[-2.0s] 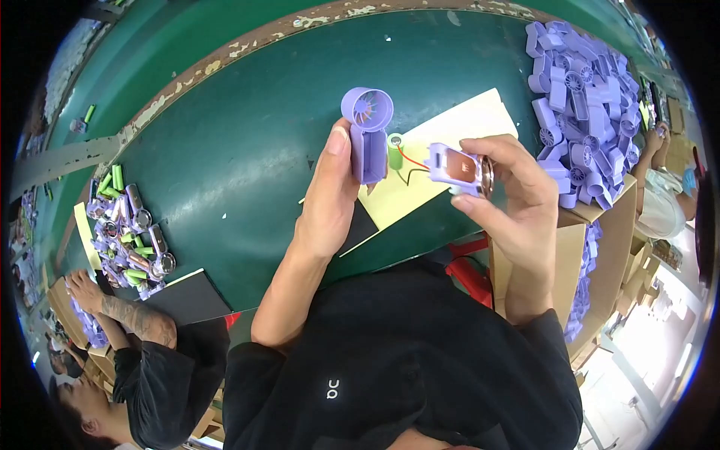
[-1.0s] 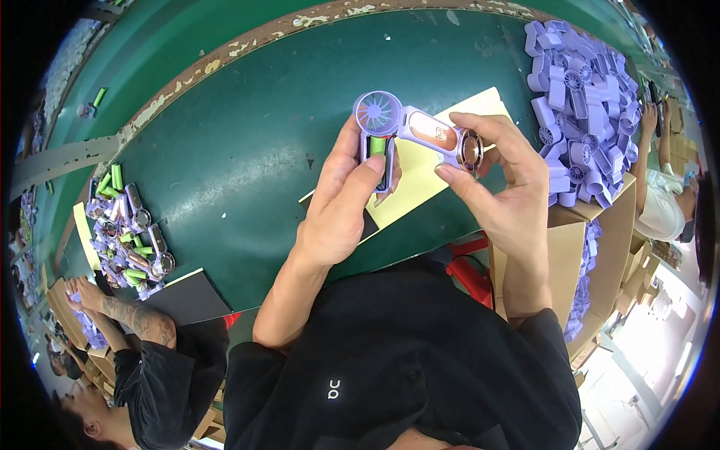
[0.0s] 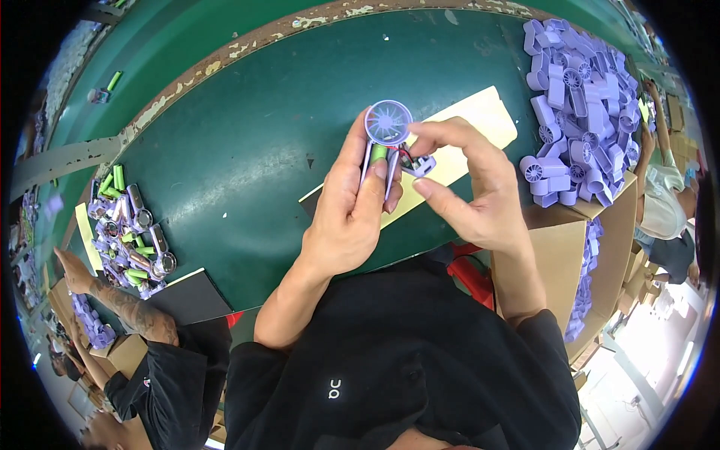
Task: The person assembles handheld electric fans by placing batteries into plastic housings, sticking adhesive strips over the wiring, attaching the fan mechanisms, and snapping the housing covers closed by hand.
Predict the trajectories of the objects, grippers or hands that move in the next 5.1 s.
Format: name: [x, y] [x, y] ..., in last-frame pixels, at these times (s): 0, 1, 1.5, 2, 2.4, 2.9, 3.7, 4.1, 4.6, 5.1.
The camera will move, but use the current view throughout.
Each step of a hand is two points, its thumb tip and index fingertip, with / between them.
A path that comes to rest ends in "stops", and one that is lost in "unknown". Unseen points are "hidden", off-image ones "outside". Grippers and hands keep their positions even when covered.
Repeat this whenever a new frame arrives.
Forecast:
purple fan housing: [385, 144] [354, 130] [300, 160] [312, 156] [348, 152] [355, 147] [354, 137] [346, 140] [347, 140] [382, 159]
fan mechanism with cover: [419, 161] [387, 139] [316, 131] [327, 127] hidden hidden hidden hidden hidden [414, 169]
green battery: [379, 154] [351, 144] [308, 170] [315, 166] [350, 170] [355, 163] hidden hidden hidden hidden
black adhesive strip: hidden [366, 207] [366, 207] [352, 211] [356, 199] [371, 184] [362, 186] [369, 184] [378, 181] [385, 180]
left hand: [383, 166]/[382, 110] [357, 155]/[346, 108] [317, 177]/[308, 144] [322, 177]/[287, 133] [347, 193]/[314, 124] [347, 184]/[322, 119] [365, 185]/[322, 122] [357, 172]/[316, 118] [357, 168]/[323, 119] [384, 191]/[363, 131]
right hand: [420, 180]/[411, 129] [410, 151]/[416, 128] [363, 210]/[356, 184] [370, 213]/[376, 206] [377, 196]/[383, 191] [383, 175]/[393, 172] [370, 170]/[377, 170] [364, 165]/[360, 161] [365, 158]/[367, 152] [444, 125]/[471, 88]

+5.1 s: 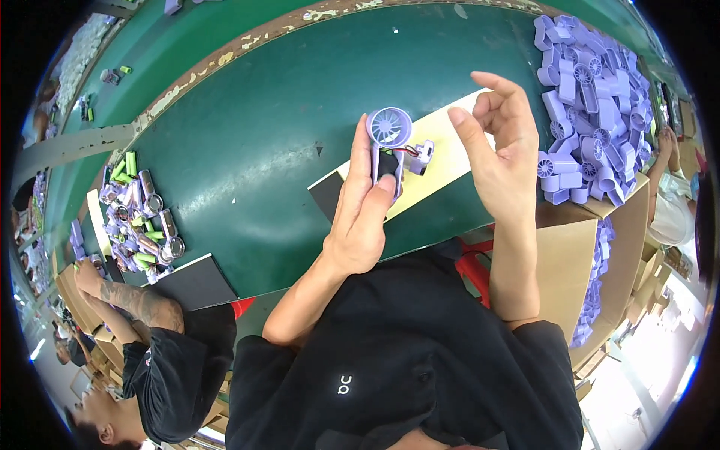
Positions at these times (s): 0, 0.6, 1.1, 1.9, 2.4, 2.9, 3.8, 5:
purple fan housing: [388, 147] [386, 152] [379, 142] [386, 147] [394, 147] [421, 175] [386, 138] outside
fan mechanism with cover: [420, 157] [415, 167] [413, 149] [412, 142] [417, 147] [436, 189] [391, 147] outside
left hand: [389, 178]/[370, 120] [382, 161]/[386, 133] [361, 147]/[373, 117] [385, 169]/[373, 118] [404, 182]/[378, 113] [422, 200]/[427, 170] [396, 172]/[394, 137] outside
right hand: [449, 113]/[476, 77] [407, 140]/[396, 162] [414, 163]/[424, 109] [402, 146]/[408, 111] [412, 145]/[411, 105] [435, 108]/[427, 136] [410, 116]/[416, 103] [417, 143]/[419, 139]

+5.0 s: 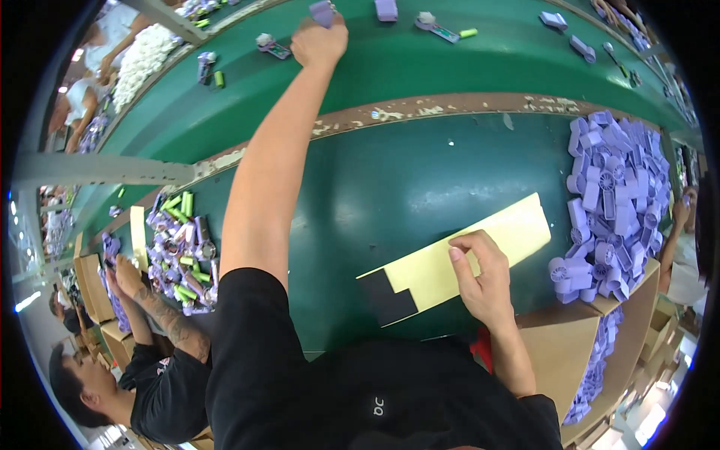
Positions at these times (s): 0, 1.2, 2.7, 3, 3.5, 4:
purple fan housing: [386, 10] [484, 200] [333, 287] [329, 264] [330, 258] [344, 262]
fan mechanism with cover: [435, 27] hidden [404, 194] [423, 189] [431, 257] [426, 273]
green battery: [468, 33] [468, 33] [468, 33] [382, 163] [379, 254] [379, 254]
left hand: [346, 17]/[316, 30] [495, 261]/[490, 207] [335, 309]/[343, 259] [337, 273]/[336, 242] [339, 259]/[333, 238] [359, 263]/[347, 243]
right hand: [454, 249]/[456, 246] [411, 286]/[409, 269] [423, 215]/[407, 185] [427, 221]/[428, 188] [435, 217]/[453, 195] [420, 298]/[435, 277]

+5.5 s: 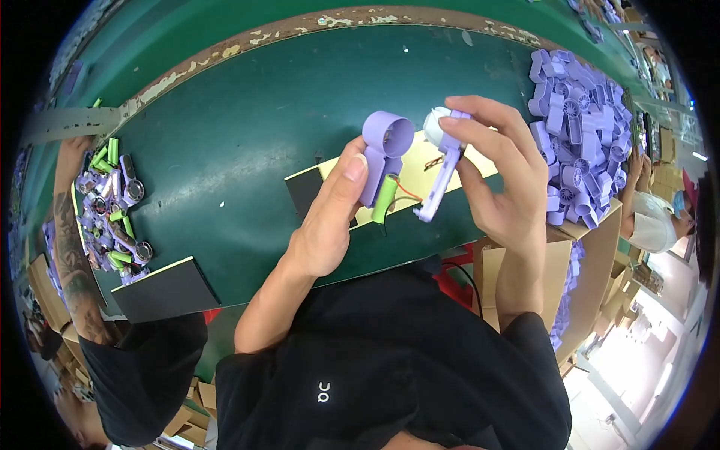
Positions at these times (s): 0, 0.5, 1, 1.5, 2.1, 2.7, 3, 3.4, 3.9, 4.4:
purple fan housing: [381, 154] [389, 161] [388, 162] [389, 163] [393, 161] [387, 159] [380, 156] [384, 156] [388, 159] [396, 158]
fan mechanism with cover: [444, 157] [448, 136] [448, 140] [440, 135] [442, 117] [440, 133] [443, 140] [449, 148] [449, 149] [446, 130]
green battery: [385, 199] [390, 186] [388, 178] [390, 180] [387, 181] [379, 176] [373, 173] [380, 175] [384, 177] [394, 181]
left hand: [354, 148]/[388, 134] [393, 186]/[400, 145] [388, 191]/[368, 121] [391, 191]/[371, 121] [393, 198]/[380, 123] [384, 190]/[366, 115] [383, 189]/[360, 115] [385, 194]/[362, 117] [389, 191]/[362, 116] [389, 198]/[374, 121]
right hand: [464, 152]/[444, 122] [469, 135]/[453, 98] [467, 139]/[455, 99] [455, 132]/[449, 92] [456, 119]/[454, 76] [456, 133]/[454, 92] [454, 146]/[460, 104] [456, 150]/[464, 111] [453, 152]/[462, 112] [453, 134]/[461, 93]

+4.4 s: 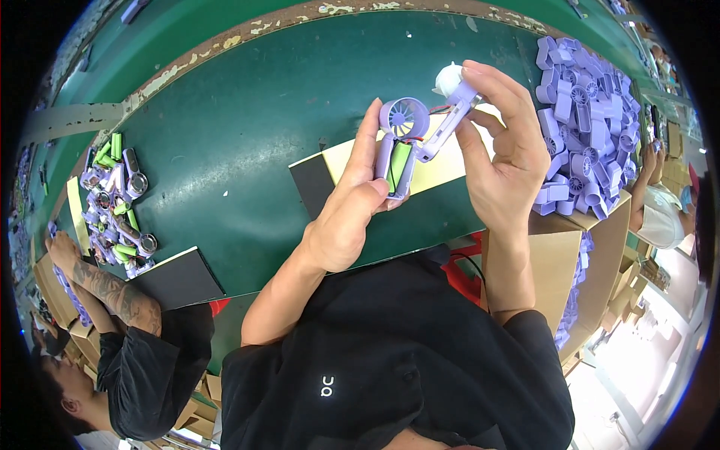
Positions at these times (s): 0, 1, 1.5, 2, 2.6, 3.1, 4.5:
purple fan housing: [399, 142] [389, 140] [375, 139] [388, 144] [381, 147] [388, 143] [293, 130]
fan mechanism with cover: [450, 112] [450, 139] [437, 138] [423, 148] [417, 155] [419, 148] [317, 113]
green battery: [397, 164] [386, 155] [373, 150] [385, 151] [375, 154] [379, 164] [299, 140]
left hand: [393, 182]/[377, 107] [385, 170]/[362, 102] [368, 165]/[347, 99] [381, 158]/[389, 129] [382, 156]/[384, 147] [368, 163]/[391, 134] [306, 148]/[312, 129]
right hand: [458, 117]/[464, 73] [452, 145]/[462, 101] [440, 150]/[446, 106] [431, 155]/[433, 113] [423, 163]/[426, 122] [417, 171]/[418, 130] [361, 206]/[359, 179]

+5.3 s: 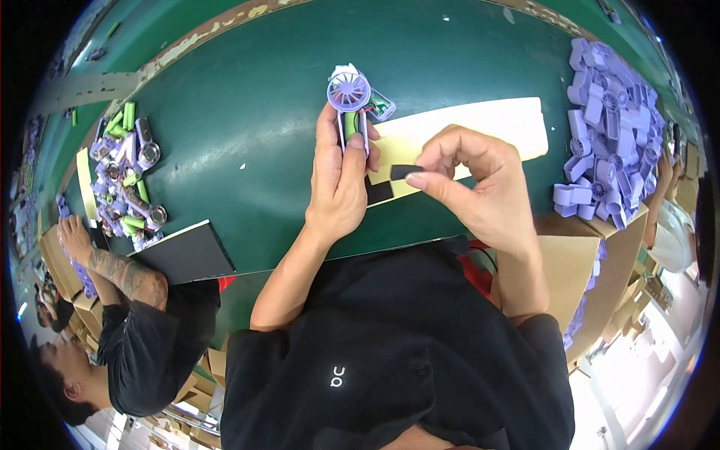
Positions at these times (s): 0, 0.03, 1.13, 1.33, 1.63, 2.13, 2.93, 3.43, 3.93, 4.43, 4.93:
purple fan housing: [350, 109] [354, 110] [375, 100] [378, 102] [378, 101] [383, 101] [404, 132] [417, 132] [420, 122] [410, 121] [395, 113]
fan mechanism with cover: [376, 102] [382, 105] hidden hidden hidden hidden [436, 141] [451, 142] [450, 140] [440, 134] [445, 124]
green battery: [351, 124] [353, 124] hidden hidden hidden [380, 113] hidden hidden hidden [396, 160] hidden
black adhesive strip: [406, 172] [404, 167] [385, 123] [387, 134] [385, 127] [392, 120] [407, 144] [416, 142] [413, 137] [409, 140] [398, 129]
left hand: [355, 135]/[355, 100] [358, 137]/[357, 99] [392, 146]/[359, 83] [392, 144]/[362, 83] [389, 139]/[373, 95] [390, 139]/[381, 100] [405, 142]/[420, 125] [415, 141]/[425, 120] [411, 140]/[422, 110] [387, 153]/[401, 107] [382, 121]/[397, 105]
right hand: [409, 181]/[422, 171] [409, 176]/[422, 166] [399, 125]/[403, 124] [397, 123]/[399, 118] [400, 129]/[400, 124] [399, 127]/[406, 103] [411, 175]/[415, 81] [417, 170]/[432, 80] [411, 163]/[440, 70] [447, 106]/[415, 113] [456, 131]/[471, 80]

